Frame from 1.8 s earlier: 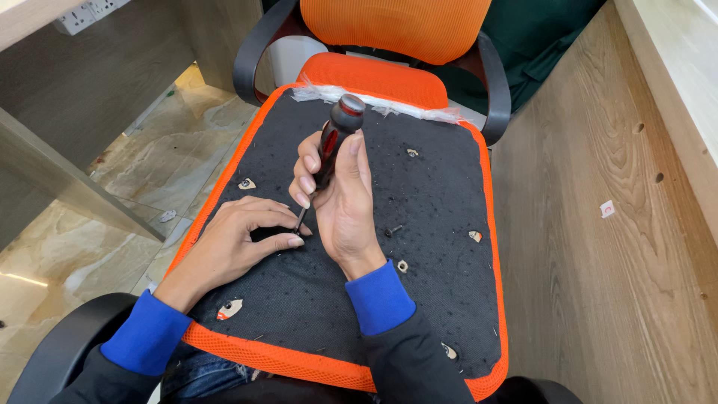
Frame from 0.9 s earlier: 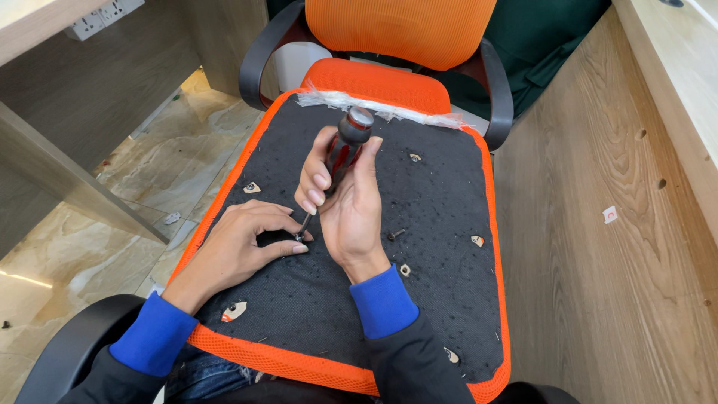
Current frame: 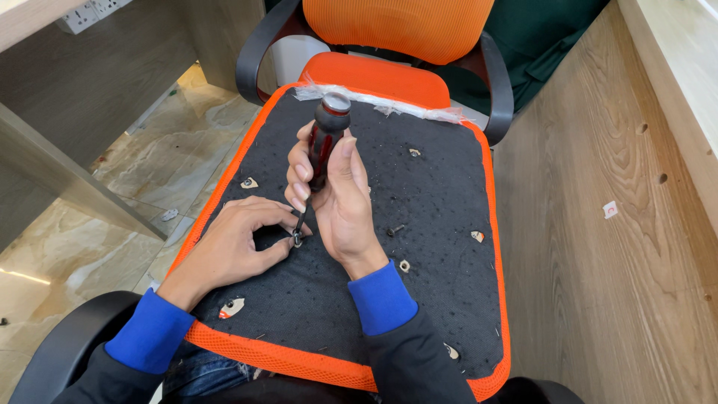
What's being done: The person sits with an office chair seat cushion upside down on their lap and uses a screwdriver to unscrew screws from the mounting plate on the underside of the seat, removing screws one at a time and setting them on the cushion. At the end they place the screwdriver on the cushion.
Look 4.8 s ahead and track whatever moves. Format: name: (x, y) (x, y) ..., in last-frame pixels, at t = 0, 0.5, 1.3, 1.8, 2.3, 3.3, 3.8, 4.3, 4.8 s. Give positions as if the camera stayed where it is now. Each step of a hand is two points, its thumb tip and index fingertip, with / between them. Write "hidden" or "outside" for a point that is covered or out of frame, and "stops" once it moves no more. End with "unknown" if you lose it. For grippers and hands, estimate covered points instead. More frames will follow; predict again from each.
red and black screwdriver: (321, 155) (327, 154) (327, 153) (332, 153) (338, 155) (331, 154) (328, 150) (332, 148) (322, 149)
right hand: (355, 137)/(304, 131) (372, 136)/(311, 133) (367, 134)/(306, 135) (378, 138)/(319, 140) (384, 129)/(317, 143) (377, 127)/(310, 154) (358, 138)/(323, 136) (372, 129)/(307, 144) (357, 138)/(305, 142)

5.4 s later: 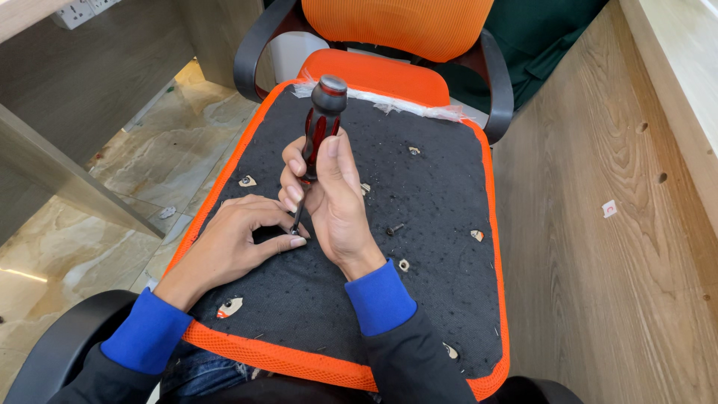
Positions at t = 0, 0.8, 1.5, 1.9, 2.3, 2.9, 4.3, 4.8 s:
red and black screwdriver: (317, 144) (313, 146) (388, 133) (404, 131) (430, 135) (458, 108) (491, 205) (489, 183)
long black screw: (294, 232) (302, 236) (301, 228) (321, 209) (334, 190) (299, 156) stops
left hand: (299, 247)/(293, 236) (300, 247)/(293, 235) (298, 237)/(296, 231) (316, 215)/(320, 206) (320, 207)/(340, 175) (341, 218)/(346, 185) (282, 161)/(254, 128) (292, 149)/(273, 116)
right hand: (340, 139)/(308, 144) (345, 130)/(287, 155) (417, 136)/(373, 114) (422, 136)/(395, 112) (431, 136)/(438, 112) (439, 108)/(480, 90) (460, 199)/(468, 216) (468, 184)/(498, 176)

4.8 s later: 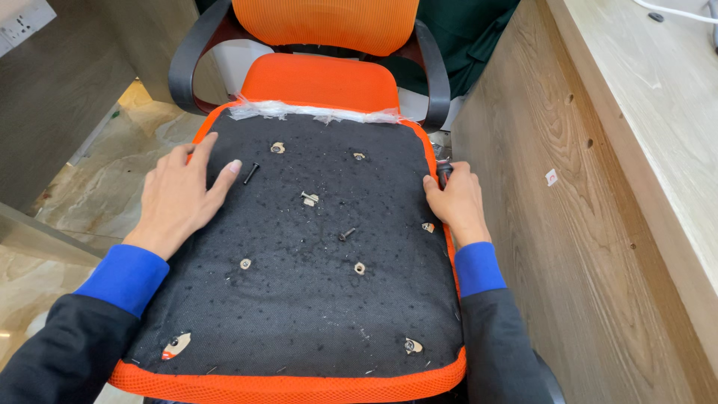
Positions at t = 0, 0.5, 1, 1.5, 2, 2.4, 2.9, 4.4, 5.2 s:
red and black screwdriver: (444, 174) (389, 80) (376, 97) (368, 94) (370, 89) (368, 102) (366, 101) (364, 92) (331, 95)
left hand: (235, 168)/(211, 136) (335, 205)/(324, 171) (327, 206)/(319, 178) (326, 205)/(319, 176) (327, 203)/(320, 176) (327, 203)/(321, 176) (326, 203)/(321, 176) (320, 204)/(317, 179) (319, 205)/(317, 180)
right hand: (424, 178)/(452, 166) (373, 71)/(387, 37) (368, 114)/(381, 48) (361, 106)/(375, 41) (364, 90)/(376, 45) (387, 49)/(373, 57) (371, 55)/(365, 79) (351, 86)/(365, 60) (324, 101)/(326, 72)

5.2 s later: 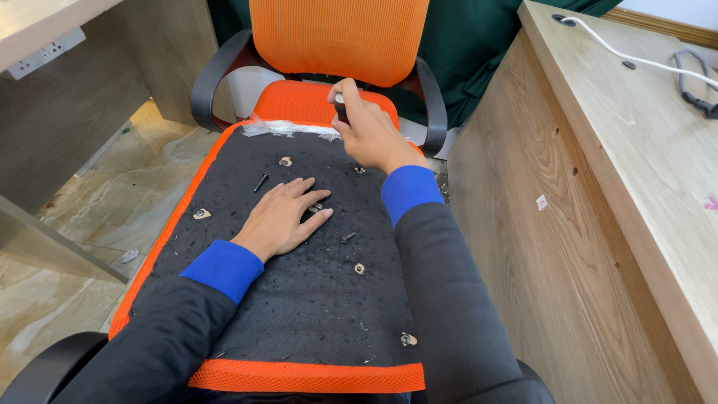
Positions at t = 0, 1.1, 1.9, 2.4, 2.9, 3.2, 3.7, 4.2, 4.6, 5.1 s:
red and black screwdriver: (343, 117) hidden (372, 117) (373, 114) (375, 123) (372, 126) (367, 110) (377, 110) (383, 135) (382, 129)
right hand: (336, 121)/(340, 96) (363, 109)/(381, 70) (370, 105)/(382, 75) (369, 108)/(387, 78) (370, 107)/(391, 87) (369, 108)/(389, 77) (361, 107)/(374, 87) (373, 105)/(381, 95) (399, 102)/(388, 108) (410, 100)/(385, 105)

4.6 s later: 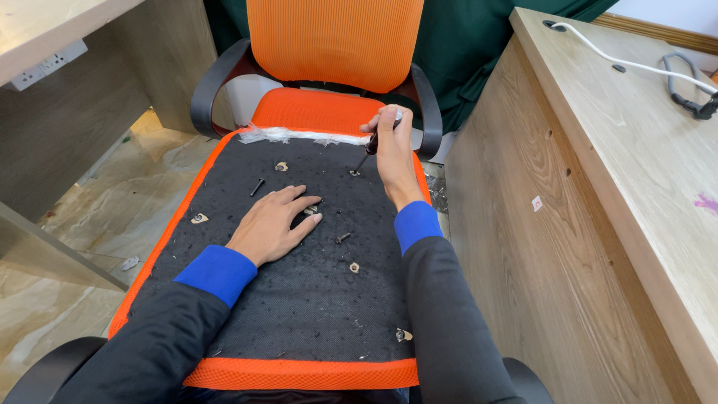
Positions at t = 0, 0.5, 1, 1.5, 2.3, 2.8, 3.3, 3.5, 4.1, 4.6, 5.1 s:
right hand: (390, 107)/(381, 113) (402, 105)/(378, 110) (412, 106)/(382, 115) (400, 104)/(377, 114) (403, 103)/(376, 116) (393, 101)/(375, 115) (391, 102)/(378, 112) (391, 99)/(370, 114) (397, 102)/(381, 113) (392, 101)/(375, 112) (395, 91)/(372, 105)

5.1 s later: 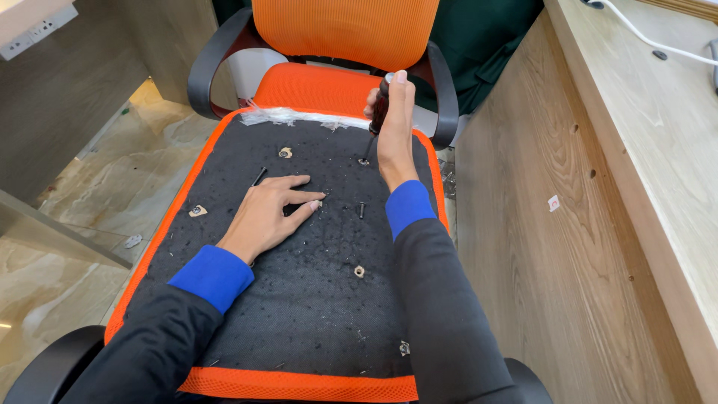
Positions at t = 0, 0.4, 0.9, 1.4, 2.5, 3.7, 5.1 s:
left hand: (314, 209)/(319, 196) (316, 207)/(317, 195) (313, 209)/(316, 196) (312, 210)/(316, 193) (336, 238)/(330, 193) (332, 218)/(303, 173) (328, 224)/(316, 174)
right hand: (407, 76)/(381, 90) (402, 78)/(377, 93) (408, 85)/(379, 98) (422, 84)/(391, 98) (401, 78)/(377, 90) (400, 79)/(377, 90) (405, 88)/(384, 96)

